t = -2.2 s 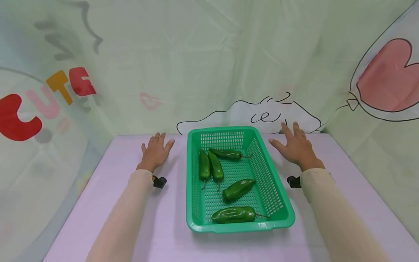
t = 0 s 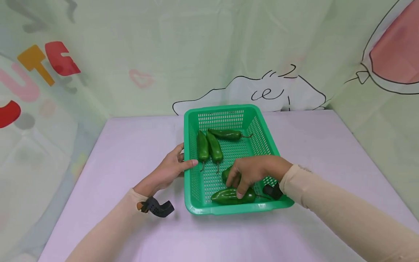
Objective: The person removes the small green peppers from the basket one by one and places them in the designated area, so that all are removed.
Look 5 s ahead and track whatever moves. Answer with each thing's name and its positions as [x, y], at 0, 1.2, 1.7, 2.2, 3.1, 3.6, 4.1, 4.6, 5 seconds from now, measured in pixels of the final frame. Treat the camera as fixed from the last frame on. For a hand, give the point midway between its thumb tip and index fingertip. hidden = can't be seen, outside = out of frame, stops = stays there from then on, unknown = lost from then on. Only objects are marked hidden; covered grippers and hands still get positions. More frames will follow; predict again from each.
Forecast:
large green pepper: [234, 196] [234, 191] [235, 176] [241, 165] [263, 146] [275, 136] [288, 131] [292, 133] [293, 136]
right hand: [241, 193] [246, 190] [249, 178] [255, 166] [275, 145] [285, 137] [297, 132] [302, 134] [303, 137]

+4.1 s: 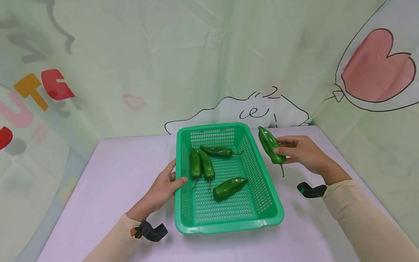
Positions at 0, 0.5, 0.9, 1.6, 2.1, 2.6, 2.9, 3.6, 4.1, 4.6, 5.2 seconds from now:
large green pepper: [272, 146] [276, 148] [278, 150] [279, 155] [276, 157] stops
right hand: [282, 146] [287, 148] [289, 151] [289, 155] [287, 157] [286, 157] [286, 154] [281, 143] [261, 140] [243, 155] [234, 173]

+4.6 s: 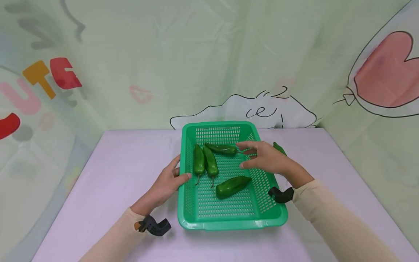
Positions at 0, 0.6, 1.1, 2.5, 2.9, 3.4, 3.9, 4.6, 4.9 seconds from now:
stubby green pepper: [232, 187] [232, 187] [231, 186] [233, 188] [232, 187] [231, 187] [232, 184] [234, 175] [235, 170]
right hand: [248, 155] [238, 172] [238, 181] [241, 186] [240, 186] [240, 185] [241, 181] [243, 172] [244, 168]

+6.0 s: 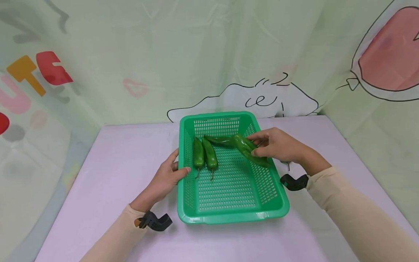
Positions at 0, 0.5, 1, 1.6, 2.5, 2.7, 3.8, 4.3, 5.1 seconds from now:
stubby green pepper: [250, 151] [261, 143] [273, 136] [289, 133] [297, 137] [298, 138] [296, 144] [294, 146] [294, 148]
right hand: [259, 147] [270, 139] [285, 132] [298, 129] [307, 134] [308, 135] [307, 142] [306, 144] [306, 139]

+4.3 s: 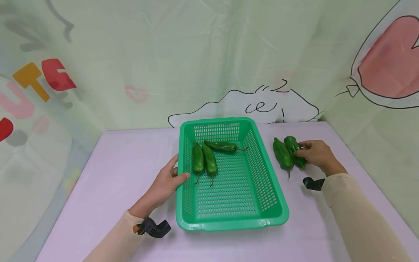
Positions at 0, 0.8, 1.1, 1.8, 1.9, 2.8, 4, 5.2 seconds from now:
right hand: [306, 149] [307, 145] [302, 134] [255, 120] [246, 124] [232, 142] [231, 147] [236, 143]

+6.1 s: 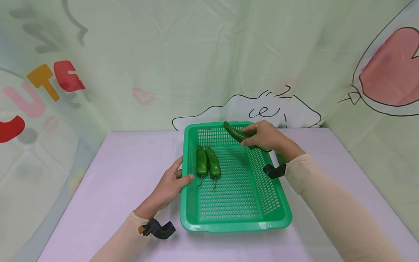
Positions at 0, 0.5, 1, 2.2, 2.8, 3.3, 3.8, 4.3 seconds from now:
slender curved green pepper: [239, 135] [248, 131] [259, 129] [284, 130] [297, 135] [305, 138] [309, 144] [308, 148]
right hand: [250, 138] [259, 135] [270, 132] [294, 132] [306, 136] [314, 140] [318, 145] [317, 149]

